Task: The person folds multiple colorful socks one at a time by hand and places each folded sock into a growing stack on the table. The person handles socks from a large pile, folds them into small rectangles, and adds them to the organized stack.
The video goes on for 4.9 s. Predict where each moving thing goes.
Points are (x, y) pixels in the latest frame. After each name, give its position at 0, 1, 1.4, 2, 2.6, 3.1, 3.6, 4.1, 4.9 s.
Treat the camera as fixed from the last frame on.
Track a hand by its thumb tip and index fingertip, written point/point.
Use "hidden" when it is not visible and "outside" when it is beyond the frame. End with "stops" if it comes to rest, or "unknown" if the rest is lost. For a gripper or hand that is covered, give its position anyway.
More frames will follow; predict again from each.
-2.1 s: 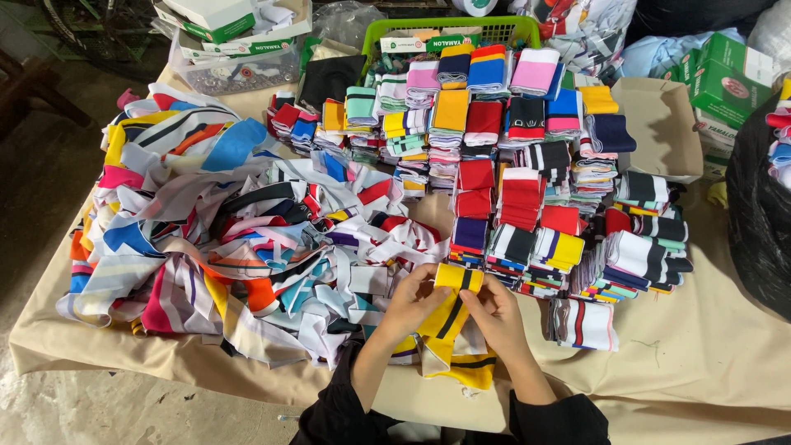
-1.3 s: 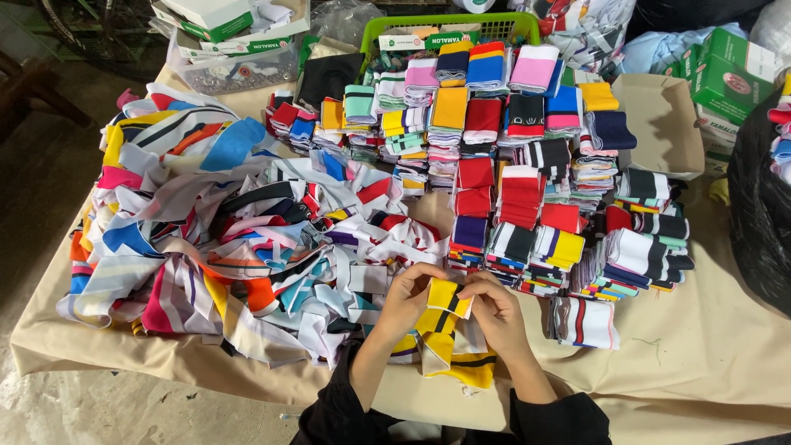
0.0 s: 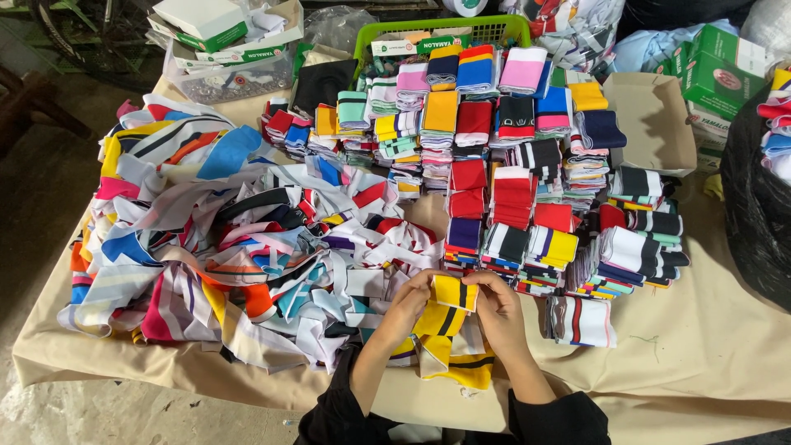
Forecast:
left hand: (430, 291)/(453, 268) (436, 283)/(449, 274) (434, 280)/(447, 272) (440, 281)/(447, 282) (441, 279)/(446, 281) (439, 278)/(444, 280) (440, 277)/(445, 278) (438, 278)/(444, 279) (446, 291)/(455, 289)
right hand: (473, 289)/(464, 285) (471, 288)/(461, 287) (473, 289)/(460, 289) (512, 285)/(508, 264) (535, 265)/(539, 247) (535, 265)/(537, 249) (535, 266)/(536, 249) (509, 299)/(504, 274) (461, 299)/(454, 290)

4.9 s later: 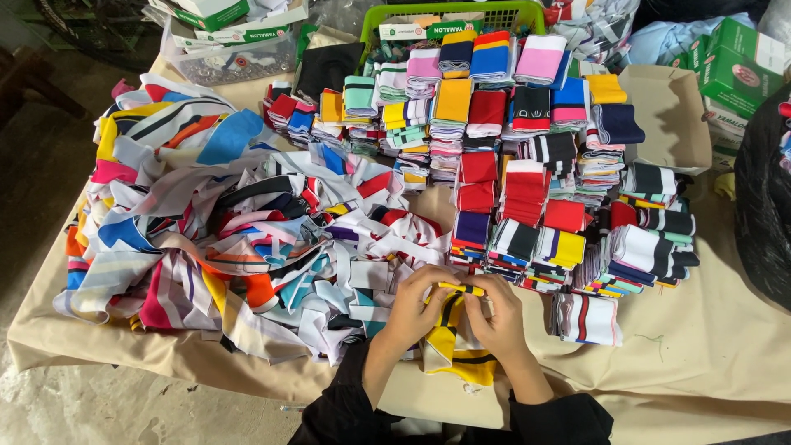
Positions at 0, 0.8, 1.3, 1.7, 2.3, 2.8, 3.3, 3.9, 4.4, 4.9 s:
yellow sock with black stripe: (451, 316) (454, 308) (454, 309) (468, 302) (477, 308) (471, 309) (475, 306) (465, 312) (461, 310) (459, 307)
left hand: (452, 282)/(461, 281) (449, 279)/(456, 275) (446, 281)/(457, 266) (470, 295)/(471, 290) (467, 298)/(486, 313) (469, 294)/(471, 311) (483, 303)/(459, 261) (454, 286)/(470, 268) (450, 277)/(462, 267) (448, 271)/(461, 266)
right hand: (467, 291)/(460, 282) (468, 287)/(459, 277) (481, 286)/(464, 285) (505, 280)/(489, 275) (510, 273)/(499, 270) (504, 275)/(491, 274) (500, 277)/(491, 276) (490, 276)/(478, 277) (472, 283)/(467, 274) (480, 284)/(471, 263)

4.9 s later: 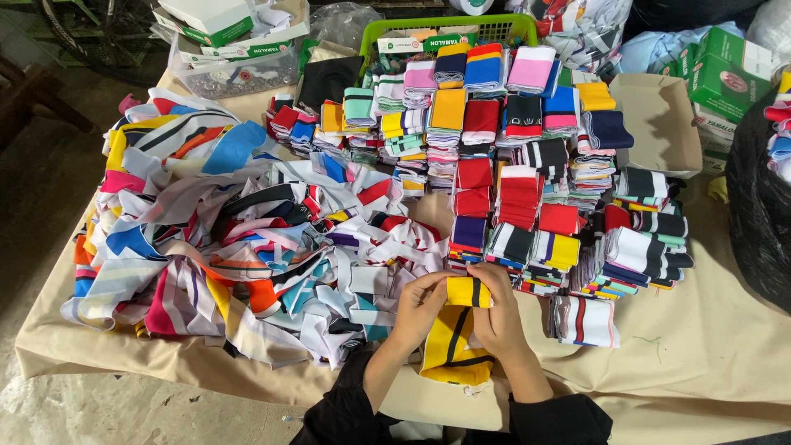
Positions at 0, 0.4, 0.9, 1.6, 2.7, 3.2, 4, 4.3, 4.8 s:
left hand: (447, 278)/(461, 273) (461, 313)/(461, 264) (464, 304)/(463, 282) (450, 289)/(456, 280) (447, 292)/(454, 275) (442, 278)/(457, 277) (441, 283)/(445, 277) (454, 288)/(453, 275) (458, 284)/(455, 271)
right hand: (479, 292)/(470, 271) (487, 289)/(479, 276) (475, 294)/(468, 285) (472, 292)/(470, 269) (488, 289)/(473, 285) (479, 284)/(462, 289) (468, 294)/(471, 258) (472, 285)/(460, 274) (474, 280)/(467, 270)

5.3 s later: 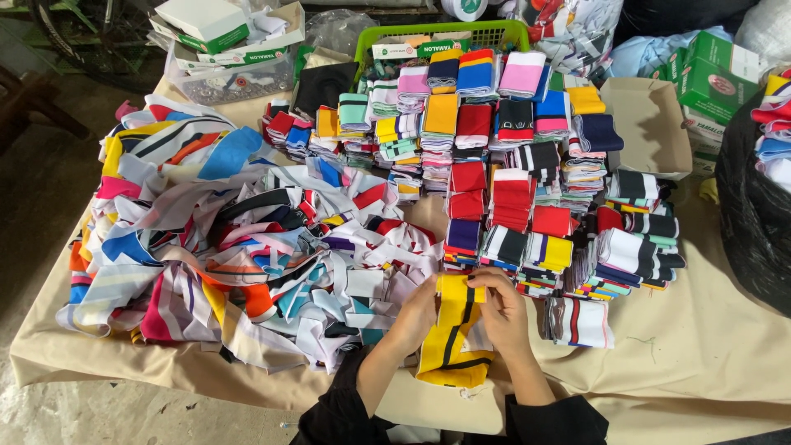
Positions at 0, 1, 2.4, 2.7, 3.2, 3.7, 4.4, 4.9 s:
left hand: (437, 281)/(458, 275) (440, 283)/(448, 277) (434, 284)/(466, 273) (452, 289)/(459, 279) (439, 279)/(449, 271) (446, 295)/(449, 270) (451, 283)/(459, 279) (469, 308)/(449, 277)
right hand: (480, 289)/(469, 285) (461, 295)/(464, 258) (476, 288)/(470, 281) (465, 293)/(464, 281) (466, 289)/(458, 273) (469, 291)/(460, 278) (474, 296)/(456, 292) (478, 286)/(475, 275)

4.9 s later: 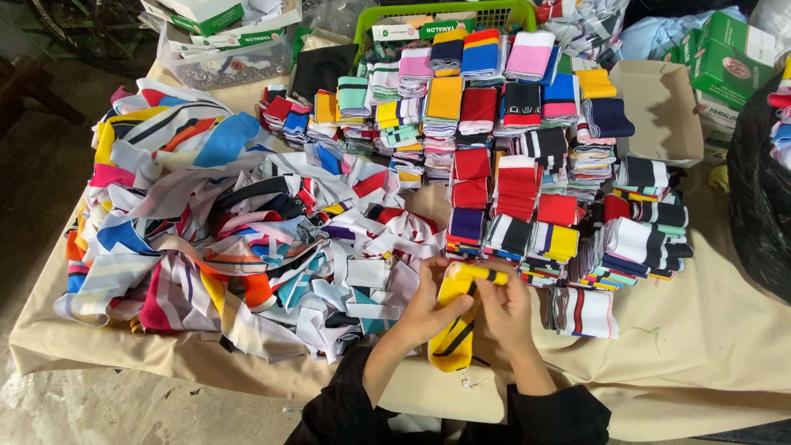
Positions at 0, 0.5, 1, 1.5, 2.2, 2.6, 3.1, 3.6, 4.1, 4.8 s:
yellow sock with black stripe: (461, 297) (486, 285) (501, 296) (471, 292) (457, 289) (462, 290) (464, 291) (464, 295) (454, 284) (448, 281)
left hand: (470, 299)/(451, 268) (459, 295)/(475, 282) (462, 362)/(484, 359) (462, 296)/(451, 255) (444, 283)/(451, 272) (438, 274)/(455, 265) (457, 287)/(455, 268) (448, 280)/(460, 279) (438, 274)/(449, 271) (440, 282)/(443, 268)
right hand: (480, 277)/(477, 266) (525, 266)/(528, 260) (538, 265)/(550, 254) (475, 279)/(470, 269) (469, 285)/(458, 273) (481, 284)/(464, 278) (475, 286)/(464, 280) (490, 286)/(466, 281) (479, 290)/(468, 262) (455, 290)/(459, 257)

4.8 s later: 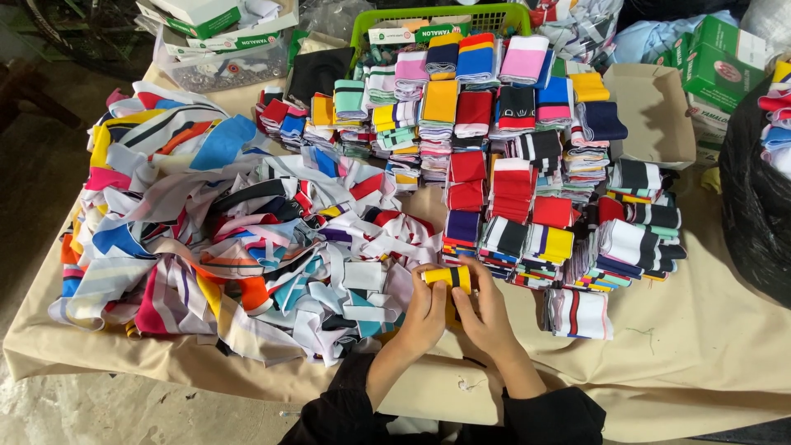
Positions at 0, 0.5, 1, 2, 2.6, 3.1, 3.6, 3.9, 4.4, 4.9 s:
left hand: (440, 281)/(444, 268) (448, 284)/(454, 267) (428, 259)/(446, 254) (455, 281)/(446, 260) (432, 271)/(455, 267) (447, 271)/(450, 265) (451, 278)/(449, 268) (446, 274)/(448, 267) (442, 271)/(445, 262) (441, 268)/(446, 251)
right hand: (456, 290)/(459, 257) (475, 282)/(466, 273) (478, 278)/(461, 278) (468, 279)/(460, 267) (476, 278)/(465, 275) (478, 278)/(465, 251) (463, 280)/(459, 249) (460, 281)/(467, 242) (462, 279)/(456, 258) (475, 277)/(457, 267)

